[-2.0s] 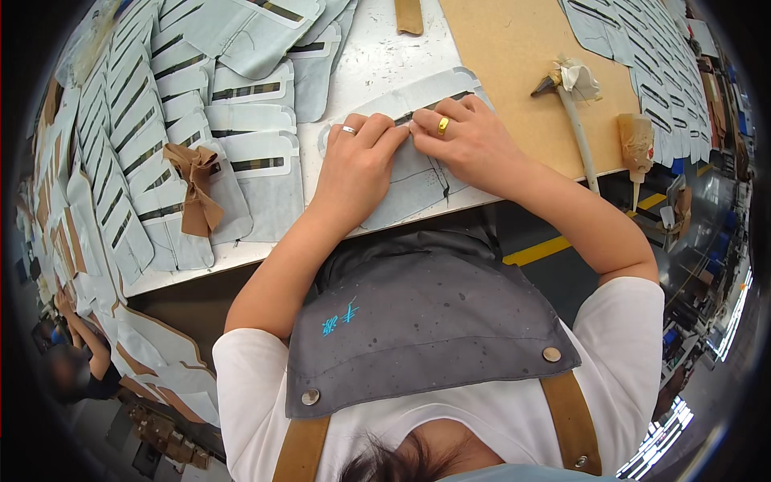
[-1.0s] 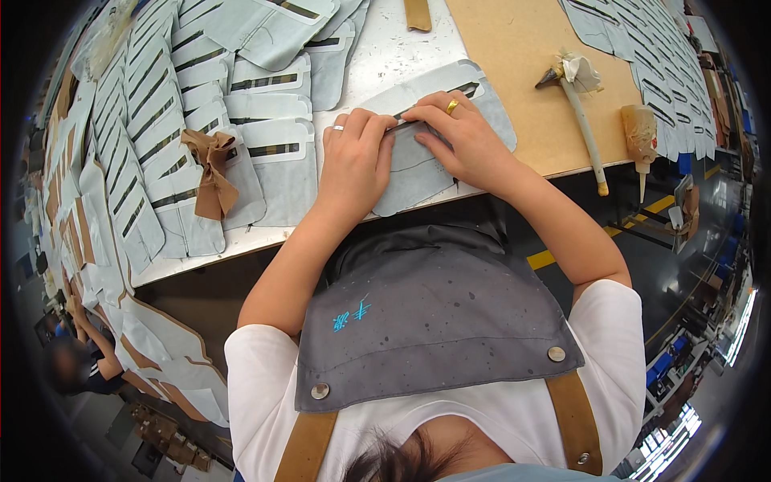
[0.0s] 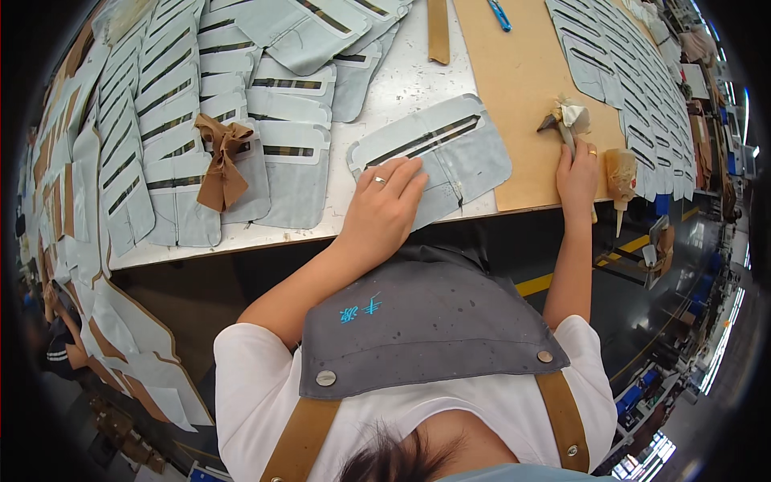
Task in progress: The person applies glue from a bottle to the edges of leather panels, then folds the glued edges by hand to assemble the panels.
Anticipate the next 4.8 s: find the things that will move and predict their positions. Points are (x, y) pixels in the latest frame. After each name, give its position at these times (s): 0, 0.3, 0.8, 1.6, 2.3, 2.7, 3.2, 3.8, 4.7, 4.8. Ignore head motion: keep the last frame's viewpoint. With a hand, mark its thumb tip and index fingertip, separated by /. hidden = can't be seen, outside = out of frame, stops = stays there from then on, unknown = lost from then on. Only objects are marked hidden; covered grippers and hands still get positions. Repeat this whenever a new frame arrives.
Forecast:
grey leather panel with slot: (431, 157) (437, 155) (435, 164) (404, 129) (388, 130) (393, 131) stops
hammer with cloth-wrapped head: (571, 142) (563, 99) (464, 150) (547, 135) stops
left hand: (410, 197)/(422, 177) (416, 197)/(427, 174) (417, 193)/(427, 170) (385, 158)/(396, 154) (436, 158)/(439, 136) (433, 160)/(449, 148) (414, 164)/(425, 147) (405, 168)/(413, 152) (387, 176)/(404, 164) (387, 173)/(405, 161)
right hand: (563, 145)/(573, 134) (558, 128)/(559, 96) (468, 173)/(452, 132) (514, 159)/(515, 146) (472, 156)/(474, 140) (473, 155)/(468, 143) (458, 161)/(454, 137) (433, 167)/(431, 148) (428, 180)/(417, 171) (428, 175)/(420, 164)

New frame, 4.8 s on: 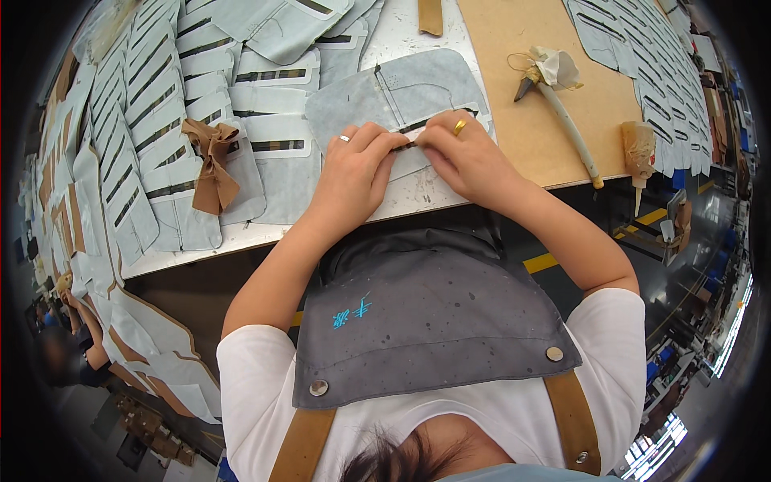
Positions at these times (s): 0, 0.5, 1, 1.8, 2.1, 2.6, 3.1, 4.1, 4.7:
grey leather panel with slot: (395, 112) (395, 113) (392, 117) (399, 112) (398, 109) (393, 104) (377, 116) stops
hammer with cloth-wrapped head: (560, 107) (560, 107) (560, 107) (563, 108) (550, 91) (461, 131) (523, 87) stops
plastic glue bottle: (638, 154) (638, 154) (638, 154) (638, 154) (638, 154) (638, 154) (634, 152) (571, 121) (566, 144)
left hand: (387, 157)/(404, 143) (390, 156)/(405, 145) (360, 177)/(369, 162) (390, 193)/(402, 173) (403, 189)/(416, 166) (401, 191)/(413, 166) (418, 158)/(418, 140) (432, 145)/(429, 140) (434, 146)/(430, 141)
right hand: (431, 157)/(421, 146) (477, 138)/(466, 123) (415, 166)/(395, 148) (559, 110)/(568, 96) (530, 134)/(530, 93) (483, 160)/(458, 122) (628, 138)/(639, 142) (565, 134)/(559, 101) (529, 169)/(561, 120)

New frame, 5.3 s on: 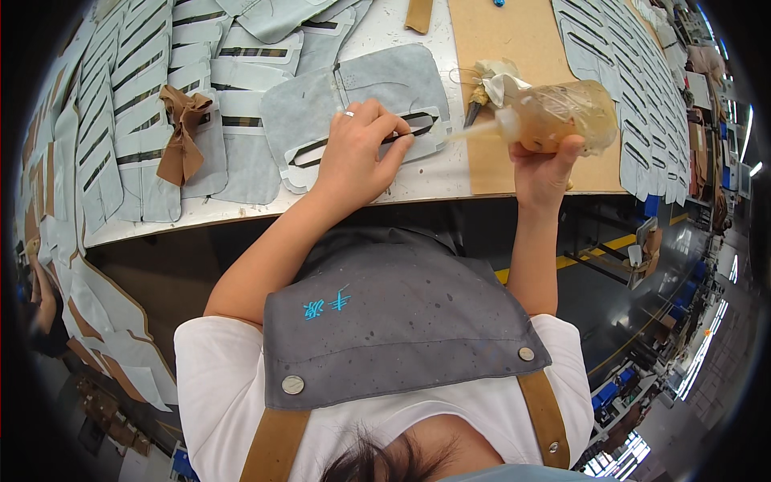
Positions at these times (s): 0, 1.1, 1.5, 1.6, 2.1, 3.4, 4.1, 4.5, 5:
grey leather panel with slot: (355, 108) (356, 108) (370, 114) (371, 116) (347, 129) (344, 135) hidden hidden (346, 133)
plastic glue bottle: (557, 118) (579, 146) (615, 157) (604, 159) (584, 147) (504, 120) (517, 92) (511, 102) (562, 110)
left hand: (406, 142)/(401, 137) (404, 142)/(402, 135) (357, 82)/(346, 61) (359, 84)/(348, 68) (335, 190)/(344, 219) (393, 116)/(395, 106) unknown
right hand: (581, 142)/(543, 99) (559, 168)/(588, 127) (643, 184)/(613, 133) (630, 182)/(598, 135) (602, 168)/(571, 122) (446, 149)/(487, 89) (492, 106)/(508, 81) (455, 123)/(491, 87) (546, 125)/(553, 89)

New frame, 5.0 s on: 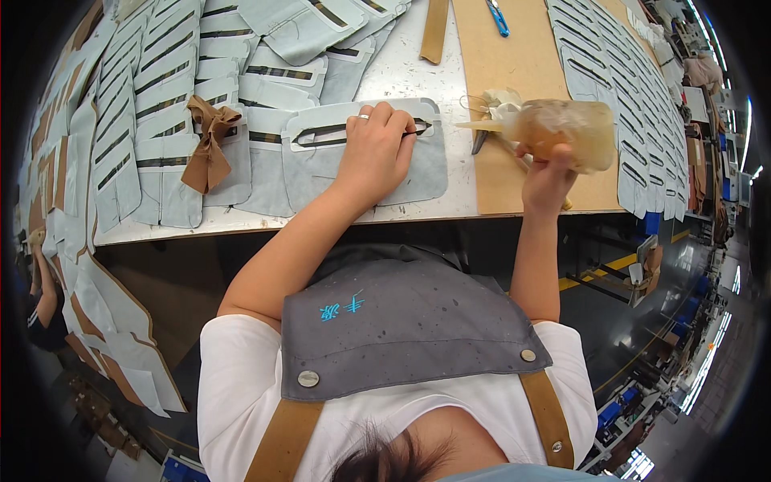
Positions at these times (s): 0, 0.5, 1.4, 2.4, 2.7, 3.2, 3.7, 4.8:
grey leather panel with slot: (363, 154) (399, 131) (591, 110) (595, 114) stops
grey leather panel with slot: outside outside outside outside (408, 163) (390, 189) stops
plastic glue bottle: (561, 134) (599, 178) (611, 188) stops
left hand: (408, 139)/(409, 132) (421, 123)/(421, 119) (395, 108)/(400, 99) (456, 167)/(472, 154) (450, 196)/(469, 175) (422, 197)/(435, 172) (426, 192)/(441, 170) (425, 191)/(446, 163)
right hand: (547, 147)/(553, 114) (591, 172)/(617, 166) (607, 119)/(615, 108) outside (471, 172)/(477, 159) (454, 157)/(456, 151) (452, 160)/(447, 141) (459, 189)/(461, 172)

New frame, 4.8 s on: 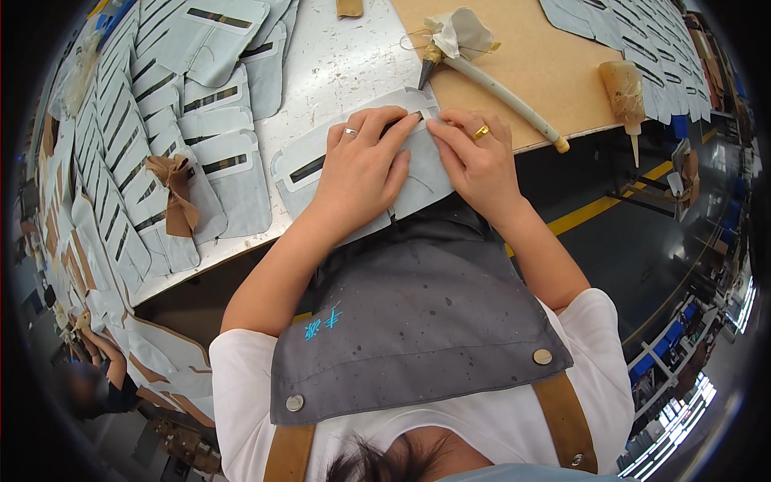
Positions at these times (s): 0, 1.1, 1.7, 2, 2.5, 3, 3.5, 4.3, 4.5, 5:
grey leather panel with slot: (367, 163) (365, 170) (358, 164) (354, 166) (360, 165) (362, 166) (361, 166) (359, 166) (358, 165) (345, 168)
left hand: (400, 157)/(414, 119) (301, 164)/(298, 138) (293, 152)/(296, 144) (275, 154)/(276, 135) (287, 179)/(296, 155) (291, 176)/(294, 168) (285, 191)/(290, 176) (285, 190)/(291, 174) (285, 190)/(289, 179) (284, 184)/(284, 169)
right hand: (439, 142)/(433, 123) (425, 140)/(418, 119) (338, 187)/(313, 168) (340, 188)/(310, 168) (334, 181)/(282, 162) (335, 181)/(307, 159) (342, 185)/(308, 166) (345, 186)/(306, 177) (347, 187)/(308, 176) (364, 133)/(334, 112)

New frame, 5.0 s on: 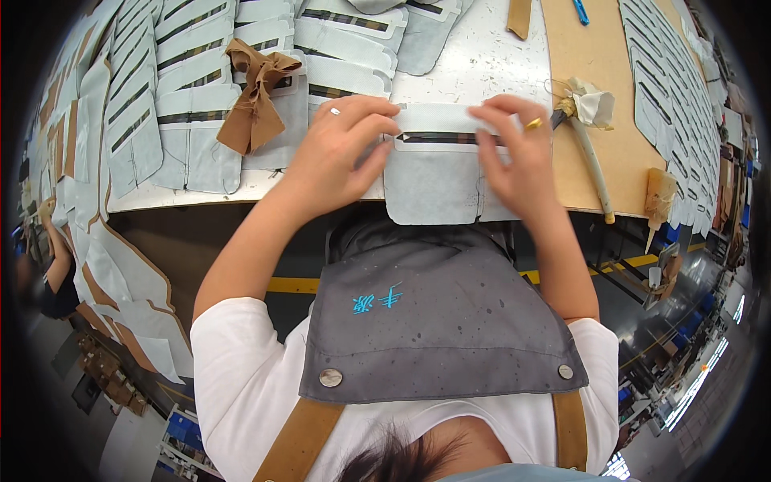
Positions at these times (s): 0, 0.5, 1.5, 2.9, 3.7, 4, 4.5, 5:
grey leather panel with slot: (464, 163) (462, 160) (470, 148) (460, 156) stops
left hand: (379, 146)/(391, 131) (474, 181)/(495, 151) (468, 173)/(486, 147) (468, 140)/(500, 130) (452, 145)/(479, 135) (441, 147)/(453, 132) (441, 147)/(453, 138) (437, 156)/(459, 142)
right hand: (483, 138)/(474, 107) (502, 116)/(498, 107) (472, 89)/(453, 92) (526, 136)/(524, 125) (517, 136)/(513, 118) (486, 145)/(486, 126) (486, 149)/(473, 139) (487, 158)/(475, 143)

